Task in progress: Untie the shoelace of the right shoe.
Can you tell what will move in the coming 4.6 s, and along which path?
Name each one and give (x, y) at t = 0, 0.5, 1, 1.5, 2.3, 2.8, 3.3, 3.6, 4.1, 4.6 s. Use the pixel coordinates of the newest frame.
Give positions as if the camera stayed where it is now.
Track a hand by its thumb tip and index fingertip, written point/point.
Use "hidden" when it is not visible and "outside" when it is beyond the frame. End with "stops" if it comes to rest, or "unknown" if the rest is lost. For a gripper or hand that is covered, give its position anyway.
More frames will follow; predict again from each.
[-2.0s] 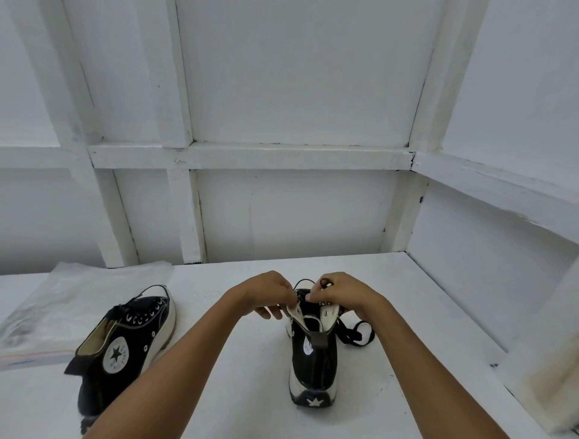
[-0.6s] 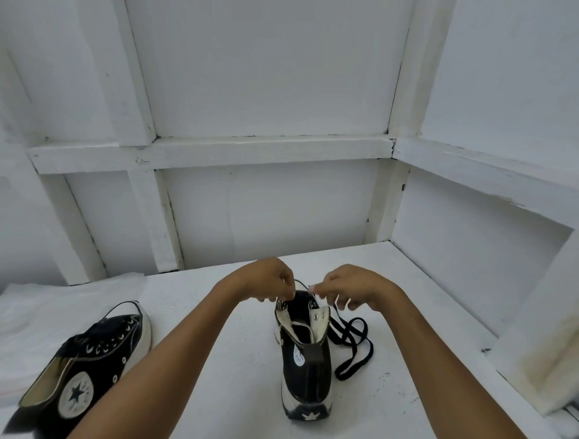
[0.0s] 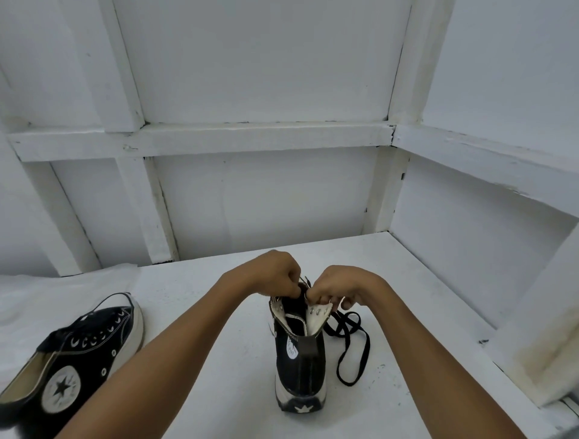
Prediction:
black shoelace: (348, 333) (344, 332) (342, 333) (343, 334) (341, 332) (340, 327) (336, 327) (336, 327) (335, 323) (337, 328)
left hand: (295, 291)/(289, 290) (297, 287)/(297, 291) (290, 246)/(282, 252) (309, 303)/(307, 292) (308, 275)/(301, 270) (284, 249)/(285, 257) (248, 273)/(235, 281) (288, 293)/(276, 303) (277, 299)/(277, 306) (278, 299)/(272, 304)
right hand: (314, 304)/(319, 303) (315, 303)/(318, 302) (321, 305)/(322, 306) (319, 303)/(325, 304) (319, 304)/(325, 304) (318, 303)/(321, 305) (306, 289)/(313, 287) (293, 295)/(291, 288) (326, 270)/(326, 270) (286, 296)/(284, 294)

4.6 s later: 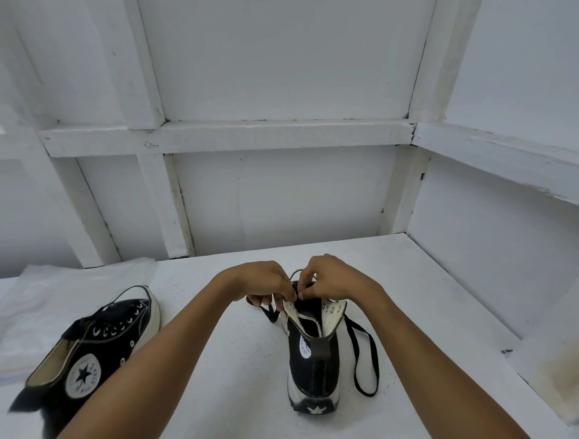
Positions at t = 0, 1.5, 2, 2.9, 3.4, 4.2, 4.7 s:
black shoelace: (351, 329) (348, 325) (347, 321) (355, 318) (361, 327) stops
left hand: (292, 297)/(286, 302) (293, 297)/(289, 305) (292, 295)/(290, 305) (293, 296)/(291, 304) (294, 295)/(292, 304) (316, 294)/(312, 293) (308, 290)/(311, 292)
right hand: (300, 295)/(298, 293) (310, 252)/(324, 256) (307, 270)/(308, 276) (342, 245)/(346, 248) (344, 279)/(354, 286) (332, 304)/(334, 304) (328, 305)/(332, 305)

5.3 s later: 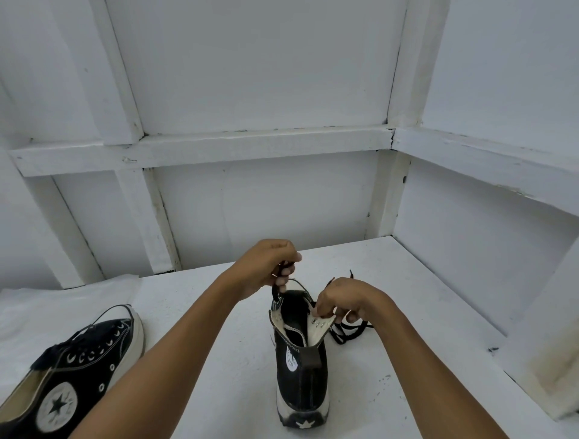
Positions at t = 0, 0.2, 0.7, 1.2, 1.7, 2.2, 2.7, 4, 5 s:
black shoelace: (342, 330) (342, 329) (288, 288) (308, 304) (253, 292) (248, 320) (247, 336) (332, 309) (316, 287)
left hand: (299, 259)/(290, 263) (306, 288)/(300, 286) (311, 267)/(309, 277) (306, 313)/(301, 312) (271, 235)/(273, 240) (243, 266)/(229, 276) (275, 302)/(271, 311) stops
right hand: (317, 314)/(318, 316) (317, 314)/(318, 316) (318, 315)/(319, 315) (318, 315)/(319, 317) (318, 314)/(319, 317) (307, 302)/(318, 306) (290, 302)/(286, 296) (303, 264)/(295, 269) (299, 252)/(299, 258)

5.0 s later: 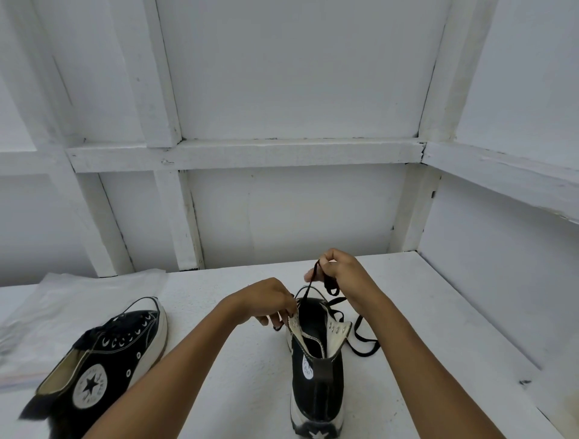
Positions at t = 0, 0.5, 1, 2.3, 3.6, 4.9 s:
black shoelace: (337, 297) (361, 334) (358, 327) (354, 323) (358, 334) (336, 297)
left hand: (292, 306)/(291, 316) (292, 306)/(292, 318) (292, 306)/(292, 318) (294, 307)/(292, 318) (319, 291)/(318, 288) (324, 298)/(321, 303)
right hand: (321, 261)/(321, 266) (306, 306)/(309, 308) (309, 295)/(314, 291) (339, 272)/(347, 264) (334, 313)/(338, 315) (336, 314)/(337, 318)

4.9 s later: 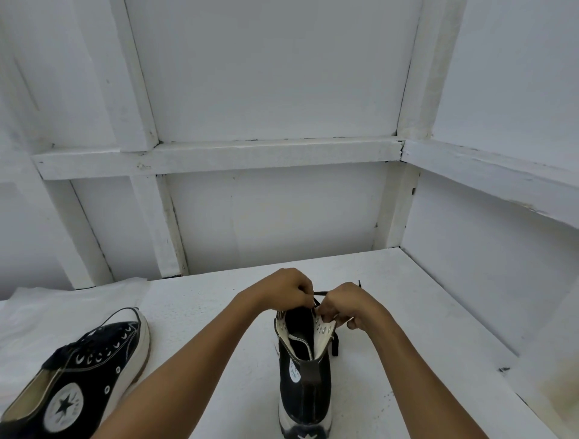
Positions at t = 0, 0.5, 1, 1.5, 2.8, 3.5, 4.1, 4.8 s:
black shoelace: (321, 297) (284, 300) (290, 296) (313, 299) (257, 321) (254, 308) (252, 321) (251, 325)
left hand: (309, 298)/(307, 303) (300, 266)/(298, 268) (304, 282)/(306, 292) (313, 308)/(309, 297) (278, 288)/(281, 286) (266, 253)/(267, 259) (278, 293)/(279, 297) (278, 303)/(277, 308)
right hand: (323, 314)/(324, 318) (323, 314)/(325, 317) (323, 315)/(322, 318) (323, 314)/(322, 317) (310, 303)/(320, 310) (315, 304)/(320, 303) (317, 306)/(322, 305) (316, 305)/(320, 308)

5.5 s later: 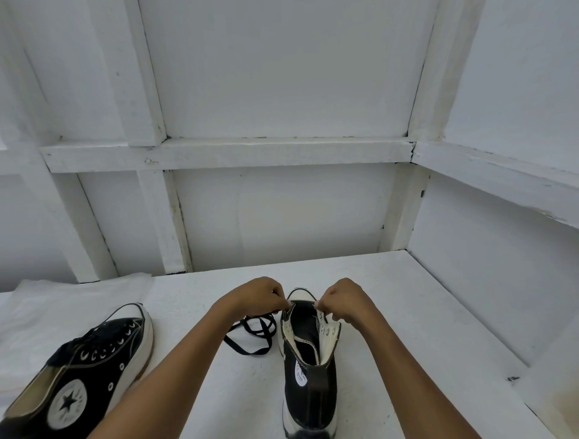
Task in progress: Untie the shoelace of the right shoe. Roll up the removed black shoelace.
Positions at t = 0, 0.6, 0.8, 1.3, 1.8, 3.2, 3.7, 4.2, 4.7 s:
black shoelace: (254, 331) (255, 325) (255, 329) (257, 326) (253, 331) (235, 324) (232, 331) (218, 325) (225, 323)
left hand: (289, 303)/(282, 306) (276, 267)/(274, 274) (290, 295)/(280, 301) (275, 274)/(280, 286) (280, 281)/(275, 288) (243, 233)/(244, 239) (270, 287)/(266, 300) (248, 210)/(247, 223) (273, 256)/(271, 268)
right hand: (323, 308)/(329, 311) (319, 304)/(326, 313) (320, 305)/(326, 313) (320, 304)/(328, 311) (318, 304)/(324, 312) (270, 280)/(262, 287) (288, 239)/(280, 222) (275, 241)/(248, 242) (302, 213)/(271, 226)

